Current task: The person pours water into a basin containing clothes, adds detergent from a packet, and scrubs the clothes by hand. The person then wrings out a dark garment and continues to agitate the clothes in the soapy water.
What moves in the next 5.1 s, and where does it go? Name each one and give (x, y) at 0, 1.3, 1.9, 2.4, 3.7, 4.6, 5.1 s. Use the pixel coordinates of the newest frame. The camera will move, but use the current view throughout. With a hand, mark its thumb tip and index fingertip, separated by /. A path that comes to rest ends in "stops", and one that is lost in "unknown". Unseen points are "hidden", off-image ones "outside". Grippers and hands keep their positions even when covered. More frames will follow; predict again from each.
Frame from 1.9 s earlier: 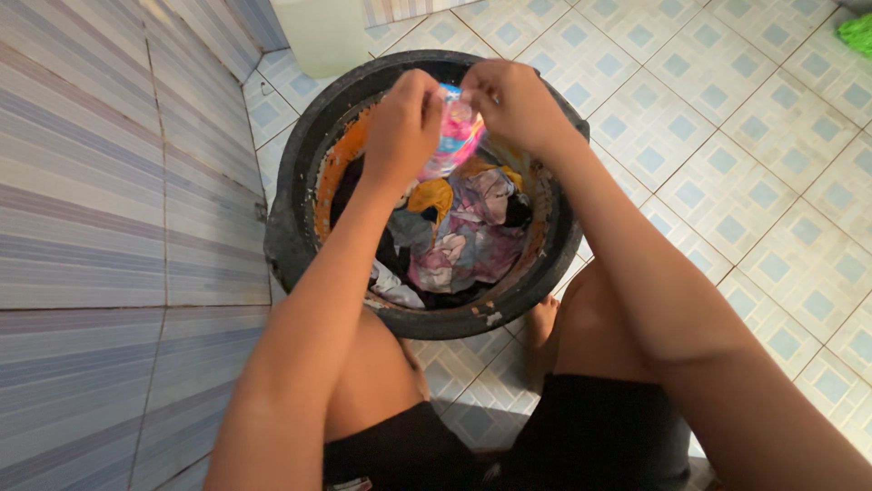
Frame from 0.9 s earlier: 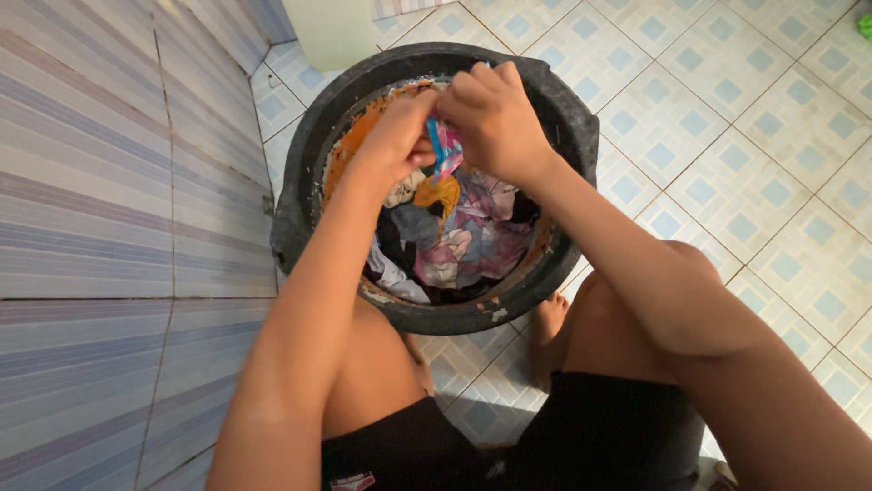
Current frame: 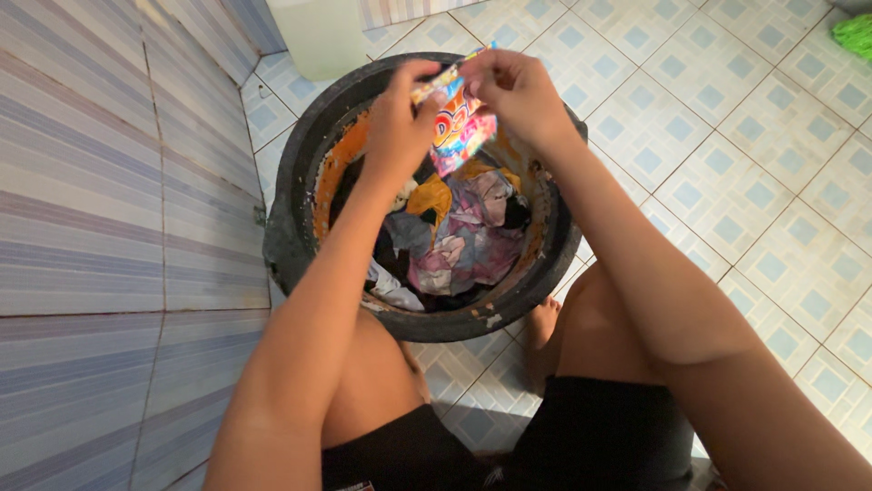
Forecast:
colorful detergent packet: (456, 120) (459, 160) (453, 171) (432, 177) (425, 117) (434, 75) (423, 108)
left hand: (446, 97)/(438, 78) (441, 118)/(436, 116) (431, 125)/(427, 135) (426, 128)/(424, 135) (382, 72)/(376, 76) (413, 77)/(422, 73) (422, 97)/(417, 78)
right hand: (475, 89)/(464, 68) (452, 116)/(451, 105) (445, 133)/(446, 122) (439, 139)/(424, 124) (452, 83)/(433, 72) (439, 88)/(451, 69) (453, 97)/(449, 48)

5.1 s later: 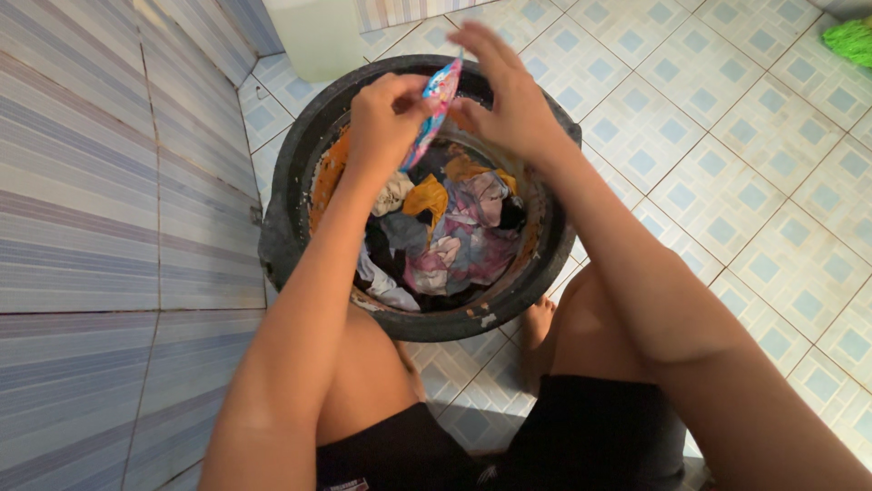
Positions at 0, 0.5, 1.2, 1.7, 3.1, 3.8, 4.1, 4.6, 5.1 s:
colorful detergent packet: (432, 112) (449, 112) (458, 146) (451, 141) (439, 127) (453, 151) (454, 144) (462, 164) (445, 164)
left hand: (432, 100)/(428, 82) (427, 116)/(420, 104) (444, 148)/(442, 116) (433, 118)/(441, 107) (448, 123)/(449, 113) (447, 121)/(445, 112) (450, 114)/(442, 109) (450, 130)/(449, 121) (441, 117)/(439, 137)
right hand: (464, 103)/(464, 55) (470, 98)/(474, 83) (460, 128)/(448, 118) (463, 124)/(463, 121) (460, 93)/(451, 109) (456, 119)/(461, 111) (466, 103)/(473, 108) (458, 132)/(463, 125) (453, 144)/(460, 139)

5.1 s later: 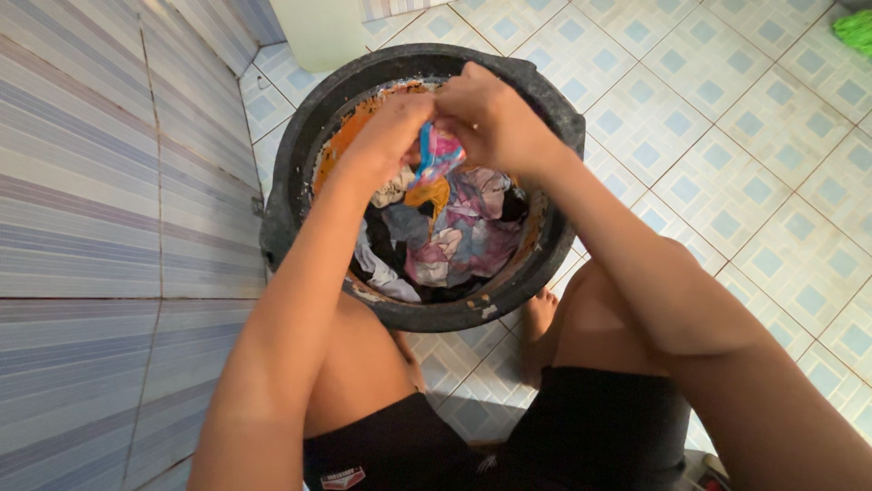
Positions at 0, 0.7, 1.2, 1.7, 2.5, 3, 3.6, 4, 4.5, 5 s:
colorful detergent packet: (439, 150) (430, 119) (449, 132) (464, 127) (454, 124) (457, 113) (469, 131) (471, 133) (489, 135) (511, 120)
left hand: (433, 101)/(433, 122) (391, 71)/(380, 72) (454, 98)/(444, 82) (448, 92)/(444, 91) (450, 108)/(441, 102) (447, 92)/(441, 84) (464, 91)/(459, 87) (473, 86)/(467, 84) (497, 92)/(483, 99) (515, 97)/(510, 90)
right hand: (446, 129)/(453, 123) (468, 95)/(457, 72) (479, 83)/(463, 74) (468, 82)/(462, 81) (461, 94)/(461, 102) (463, 73)/(462, 90) (467, 80)/(471, 85) (477, 61)/(477, 68) (492, 73)/(492, 81) (547, 50)/(546, 59)

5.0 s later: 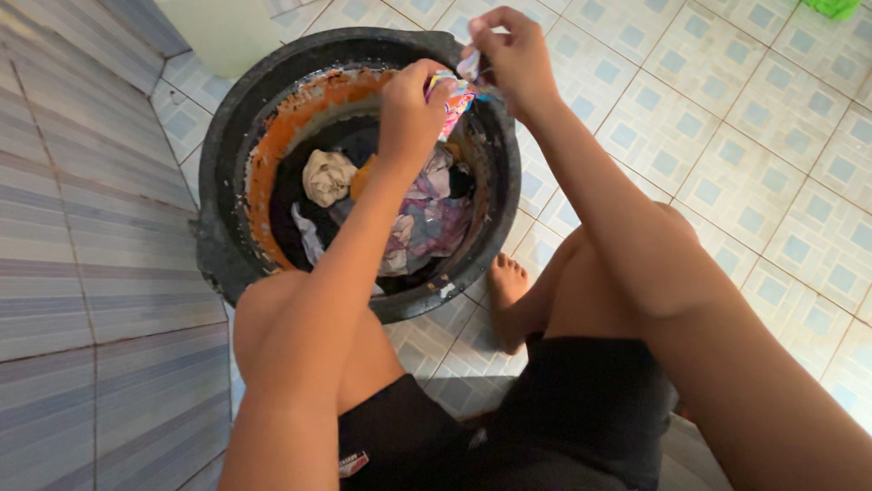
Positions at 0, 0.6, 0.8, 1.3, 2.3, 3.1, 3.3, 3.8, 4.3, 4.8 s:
colorful detergent packet: (452, 104) (421, 104) (407, 86) (403, 64) (423, 94) (418, 87) (421, 91) (440, 88) (450, 100) (447, 104)
left hand: (449, 80)/(443, 74) (417, 73)/(412, 58) (392, 54)/(378, 32) (376, 54)/(345, 15) (398, 85)/(378, 79) (382, 79)/(363, 82) (387, 84)/(365, 84) (410, 89)/(392, 82) (420, 103)/(412, 93) (419, 103)/(408, 92)
right hand: (476, 24)/(478, 34) (446, 93)/(456, 19) (448, 107)/(470, 56) (432, 63)/(413, 61) (421, 112)/(418, 90) (416, 102)/(425, 83) (424, 103)/(429, 86) (447, 109)/(456, 76) (459, 118)/(469, 99) (454, 119)/(475, 101)

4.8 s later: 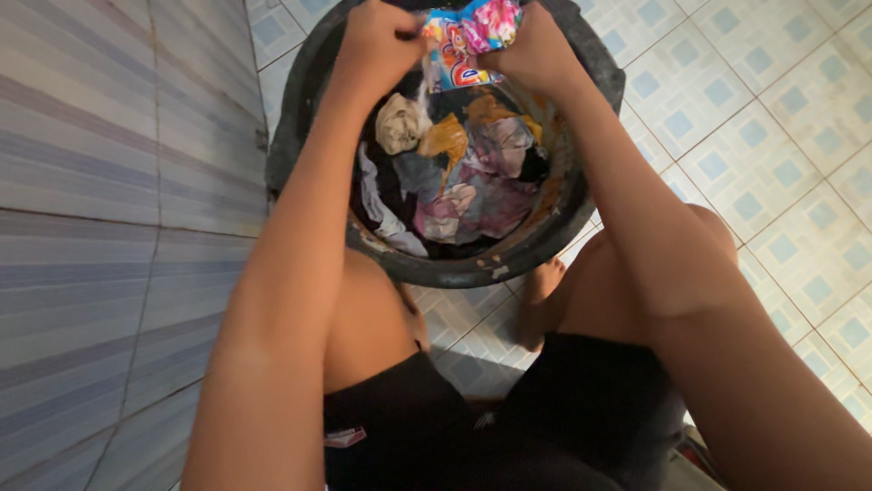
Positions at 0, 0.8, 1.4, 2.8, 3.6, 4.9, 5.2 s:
colorful detergent packet: (466, 44) (499, 55) (489, 21) (410, 53) (449, 74) outside outside
left hand: (433, 44)/(420, 30) (461, 71)/(446, 61) (449, 35)/(442, 33) (366, 68)/(359, 62) (410, 101)/(404, 88) outside outside
right hand: (474, 63)/(498, 39) (511, 77)/(520, 54) (507, 37)/outside (422, 78)/(438, 50) (465, 94)/(475, 65) outside (410, 0)/outside

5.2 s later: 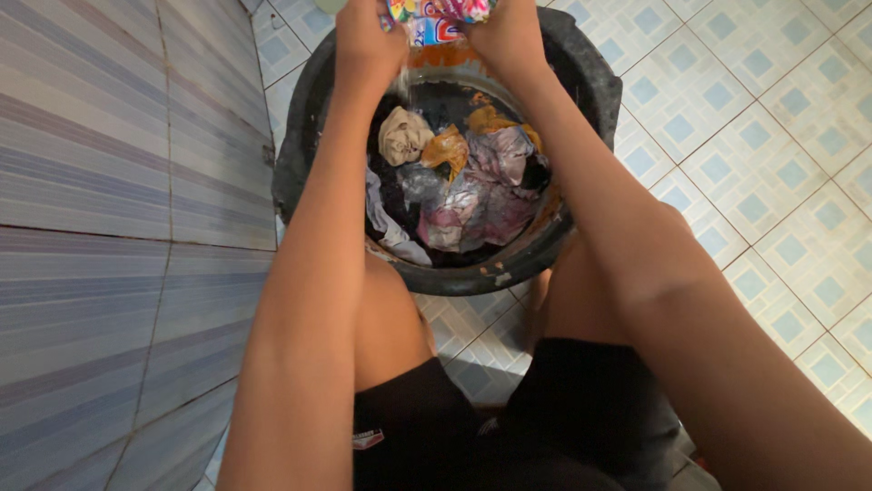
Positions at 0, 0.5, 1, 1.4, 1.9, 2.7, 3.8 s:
colorful detergent packet: (436, 18) (443, 28) (475, 40) (496, 2) (419, 30) (295, 88) (199, 146)
black basin with clothes: (447, 142) (447, 142) (447, 142) (447, 142) (447, 142) (447, 142) (364, 137)
left hand: (399, 22)/(390, 8) (411, 27)/(399, 10) (444, 52)/(441, 15) outside outside (293, 99)/(293, 95) (288, 203)/(233, 195)
right hand: (452, 25)/outside (469, 32)/(480, 10) unknown

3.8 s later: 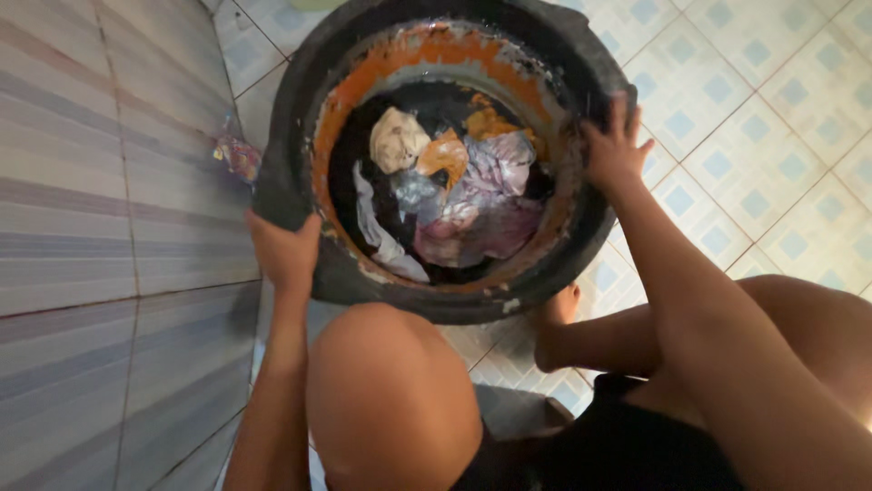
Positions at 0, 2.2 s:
black basin with clothes: (443, 157) (510, 103)
left hand: (316, 214)/(256, 201) (357, 261)/(349, 262)
right hand: (587, 170)/(587, 127) (635, 171)/(641, 154)

